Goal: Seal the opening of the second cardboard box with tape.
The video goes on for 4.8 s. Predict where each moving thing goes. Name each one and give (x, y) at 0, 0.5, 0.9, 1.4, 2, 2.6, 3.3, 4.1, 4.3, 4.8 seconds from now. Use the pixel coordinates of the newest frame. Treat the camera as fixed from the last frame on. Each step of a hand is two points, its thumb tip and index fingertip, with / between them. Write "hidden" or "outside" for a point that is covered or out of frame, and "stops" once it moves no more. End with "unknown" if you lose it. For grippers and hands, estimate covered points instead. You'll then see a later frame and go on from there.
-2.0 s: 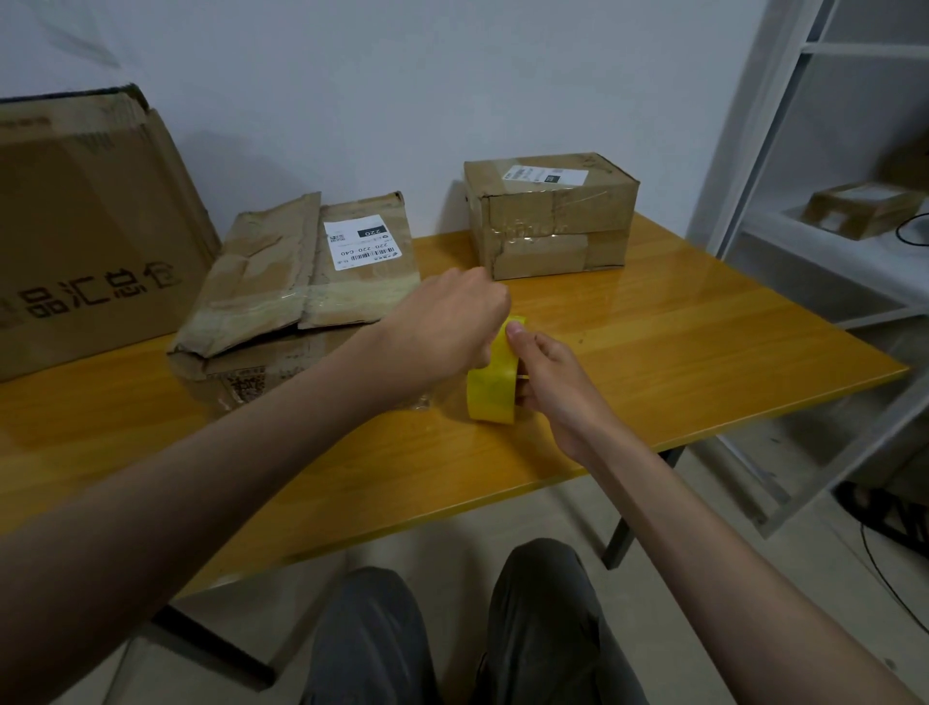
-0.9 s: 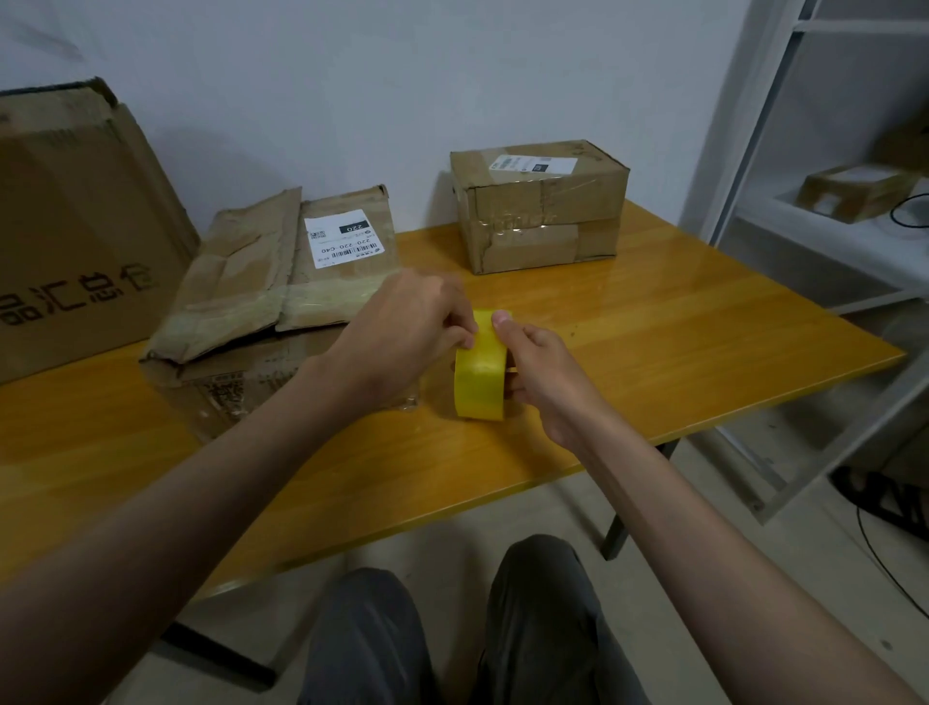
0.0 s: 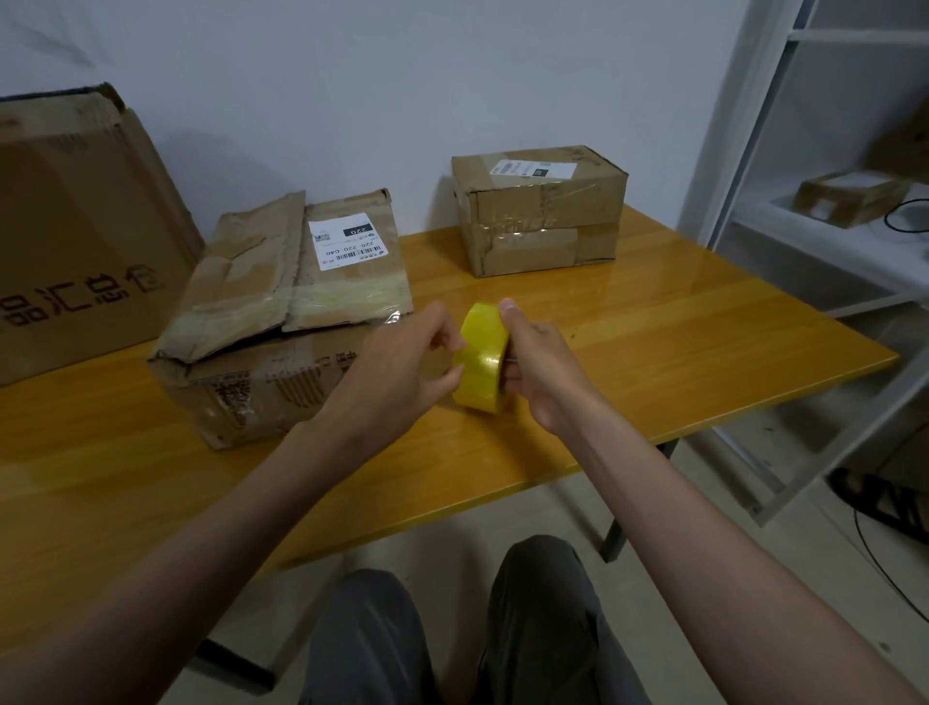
yellow roll of packing tape: (482, 358) (488, 353) (483, 357) (495, 362) (485, 376) (486, 370) stops
left hand: (466, 368)/(455, 349) (466, 325)/(459, 316) (497, 337)/(486, 320) (478, 347)/(490, 324) (499, 358)/(506, 311) (494, 424)/(484, 315) (495, 430)/(485, 324) stops
right hand: (501, 301)/(482, 343) (479, 372)/(476, 334) (475, 378)/(474, 340) (456, 379)/(464, 344) (495, 357)/(477, 364) (493, 345)/(472, 337) (500, 364)/(493, 376) (483, 368)/(472, 359) stops

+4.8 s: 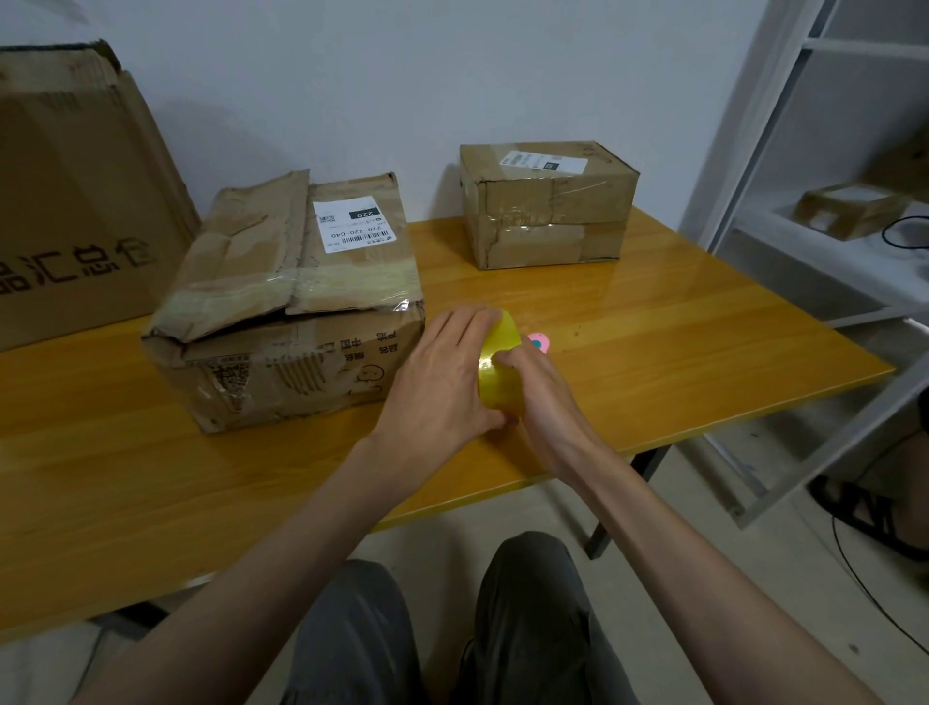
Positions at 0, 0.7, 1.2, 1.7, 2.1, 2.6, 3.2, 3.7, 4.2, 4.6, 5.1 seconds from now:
left hand: (501, 420)/(494, 316) (507, 420)/(497, 316) (508, 422)/(496, 315) (508, 421)/(498, 317) (506, 424)/(497, 319) (504, 423)/(497, 318) (483, 404)/(496, 332) (494, 397)/(499, 334) (504, 396)/(499, 347) (489, 402)/(494, 329) (507, 398)/(494, 335)
right hand: (491, 356)/(481, 348) (502, 343)/(496, 347) (510, 354)/(487, 363) (508, 349)/(489, 348) (500, 376)/(482, 351) (503, 374)/(488, 362) (497, 362)/(468, 324) (496, 356)/(470, 323) (501, 341)/(480, 341) (502, 329)/(470, 326) (511, 327)/(492, 324)

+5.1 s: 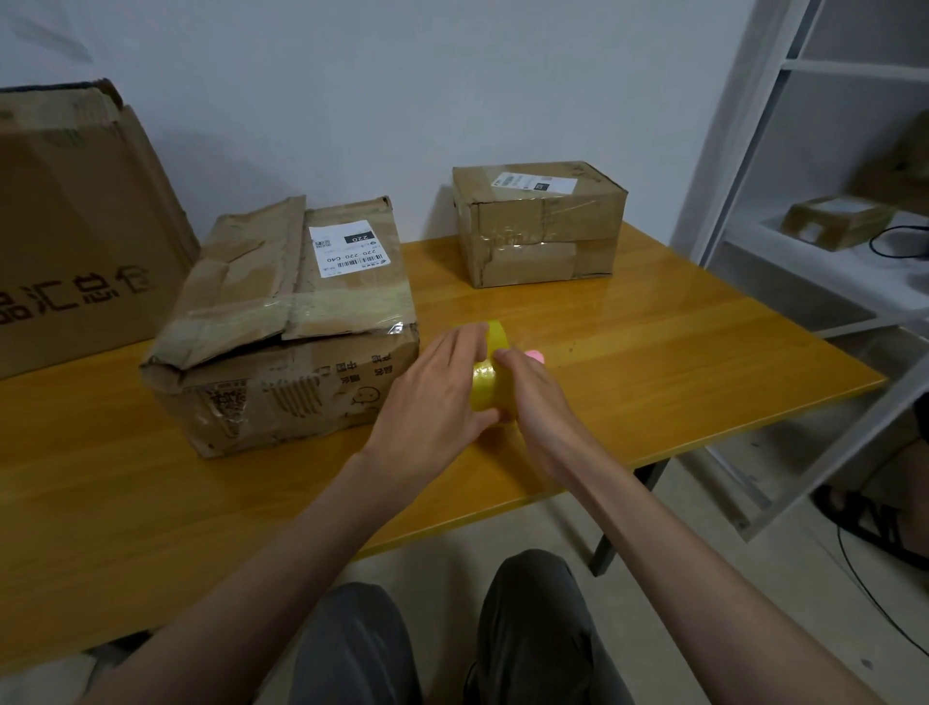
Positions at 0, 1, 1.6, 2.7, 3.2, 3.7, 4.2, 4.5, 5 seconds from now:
yellow roll of packing tape: (491, 374) (493, 370) (496, 369) (487, 371) (477, 372) (473, 376) (475, 376) (472, 376) (463, 368)
left hand: (502, 417)/(487, 355) (493, 412)/(488, 361) (506, 414)/(489, 366) (502, 392)/(505, 318) (496, 360)/(498, 347) (486, 340)/(489, 341) (483, 335)/(489, 332) (483, 339)/(489, 331) (460, 341)/(459, 330)
right hand: (504, 346)/(486, 344) (503, 352)/(503, 356) (511, 350)/(516, 358) (503, 349)/(472, 345) (481, 379)/(472, 346) (478, 376)/(468, 347) (477, 378)/(470, 341) (473, 376)/(465, 344) (465, 380)/(456, 343)

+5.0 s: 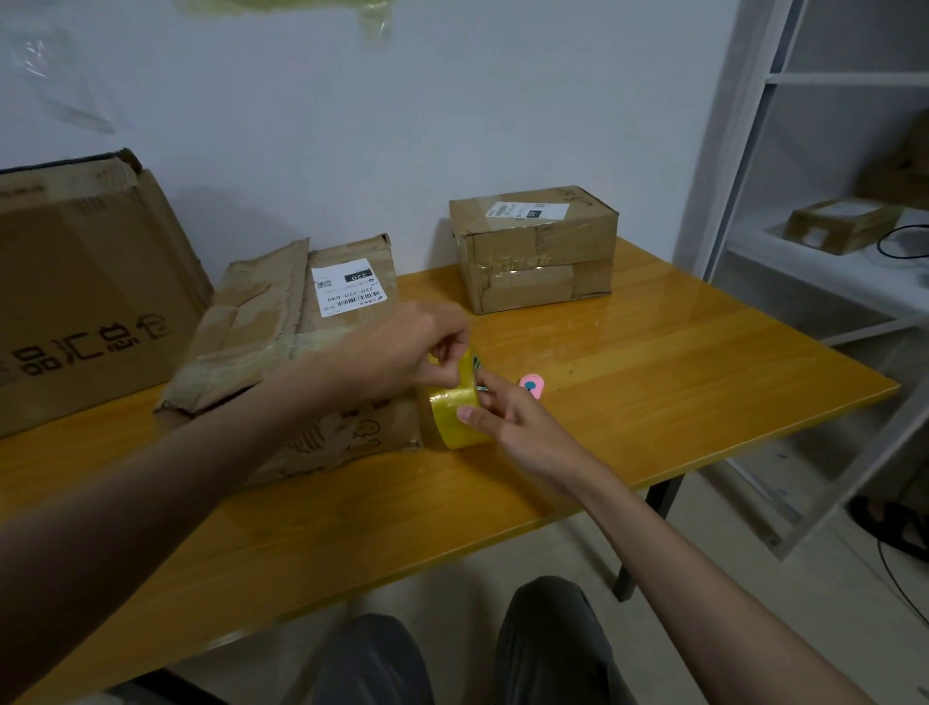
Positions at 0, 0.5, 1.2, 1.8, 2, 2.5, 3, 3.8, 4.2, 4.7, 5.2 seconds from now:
yellow roll of packing tape: (457, 398) (450, 402) (450, 406) (458, 398) (457, 389) (461, 383) (478, 381) (480, 380) (478, 329) (461, 274) (441, 193)
left hand: (453, 372)/(451, 362) (458, 375)/(466, 365) (457, 360)/(456, 368) (447, 356)/(445, 362) (466, 338)/(459, 339) (452, 329)/(451, 331) (460, 326)/(449, 329) (450, 326)/(440, 294) (422, 284)/(391, 254) (242, 211)/(184, 198) (226, 196)/(202, 197)
right hand: (460, 409)/(450, 374) (451, 408)/(444, 371) (454, 407)/(442, 374) (458, 382)/(444, 370) (457, 371)/(451, 377) (462, 373)/(467, 383) (482, 350)/(493, 380) (459, 369)/(467, 388) (463, 357)/(493, 322) (476, 270)/(478, 214) (444, 152)/(467, 180)

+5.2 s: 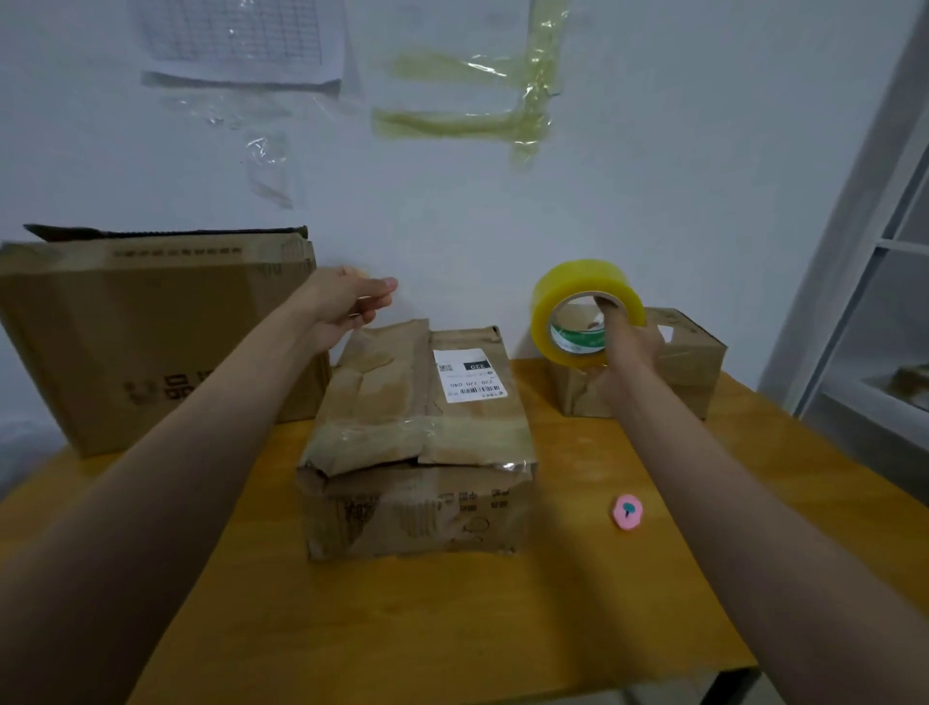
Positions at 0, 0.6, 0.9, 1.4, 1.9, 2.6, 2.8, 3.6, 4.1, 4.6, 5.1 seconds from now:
yellow roll of packing tape: (586, 315) (535, 301) (525, 307) (567, 346) (618, 343) (611, 353) (602, 358) (568, 364) (568, 382) (567, 391) (560, 413)
left hand: (397, 287)/(378, 285) (420, 282)/(414, 279) (417, 303)/(401, 298) (423, 329)/(404, 325) (440, 346)/(434, 321) (421, 314)/(421, 326) (414, 332)/(407, 337) (398, 376)/(379, 376) (387, 377)/(371, 383) (386, 383)/(359, 358) (387, 365)/(399, 376)
right hand: (595, 281)/(605, 304) (536, 294)/(522, 317) (524, 302)/(501, 322) (564, 345)/(545, 357) (628, 333)/(623, 350) (619, 336)/(625, 349) (612, 346)/(614, 354) (589, 353)/(584, 356) (580, 372)/(579, 382) (579, 381)/(580, 395) (553, 404)/(565, 421)

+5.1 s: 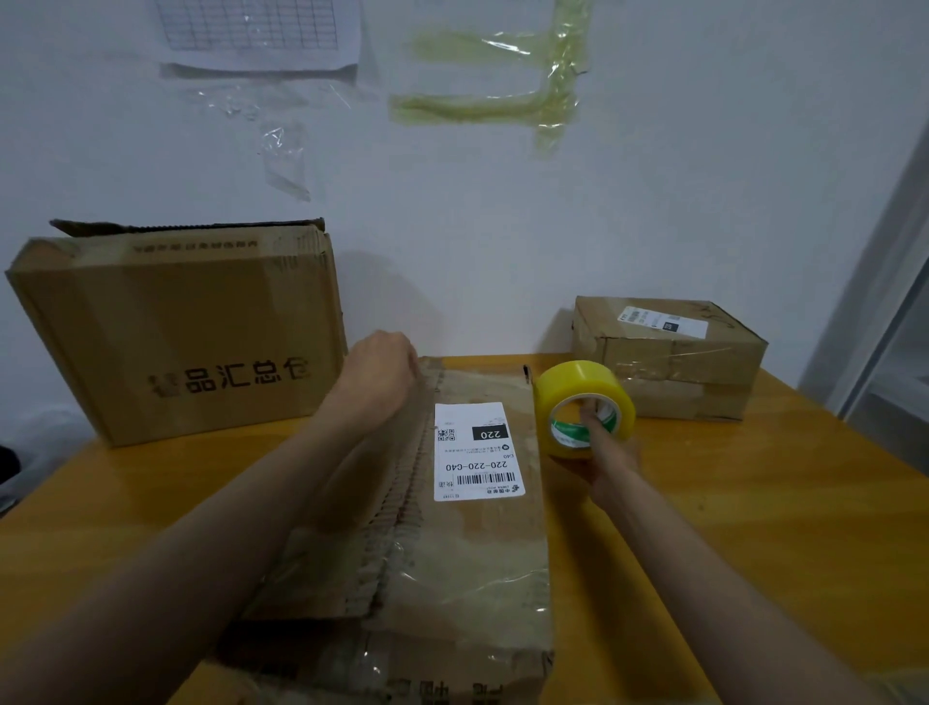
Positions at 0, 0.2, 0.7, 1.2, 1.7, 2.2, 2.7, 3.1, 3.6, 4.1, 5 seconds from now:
yellow roll of packing tape: (584, 411) (581, 415) (579, 419) (585, 400) (599, 258) (493, 241) (392, 251) (383, 260) (465, 255) (505, 257) (529, 334)
worn cardboard box with loose flaps and white label: (406, 523) (409, 525) (397, 517) (400, 518) (493, 478) (462, 479) (383, 468) (347, 477) (345, 475) (343, 473) (363, 465)
left hand: (403, 361)/(415, 372) (455, 369)/(425, 391) (396, 375)/(354, 357) (394, 351)/(365, 357) (412, 345)/(399, 343) (426, 272)/(454, 312) (374, 315)/(379, 315) (351, 328)/(364, 297) unknown
right hand: (576, 402)/(588, 420) (568, 412)/(581, 430) (537, 430)/(532, 445) (544, 409)/(522, 429) (578, 280)/(588, 291) (507, 257)/(517, 261) (403, 261)/(418, 282) (389, 265)/(407, 277) (480, 241)/(480, 210) (513, 235)/(502, 198) (546, 335)/(559, 302)

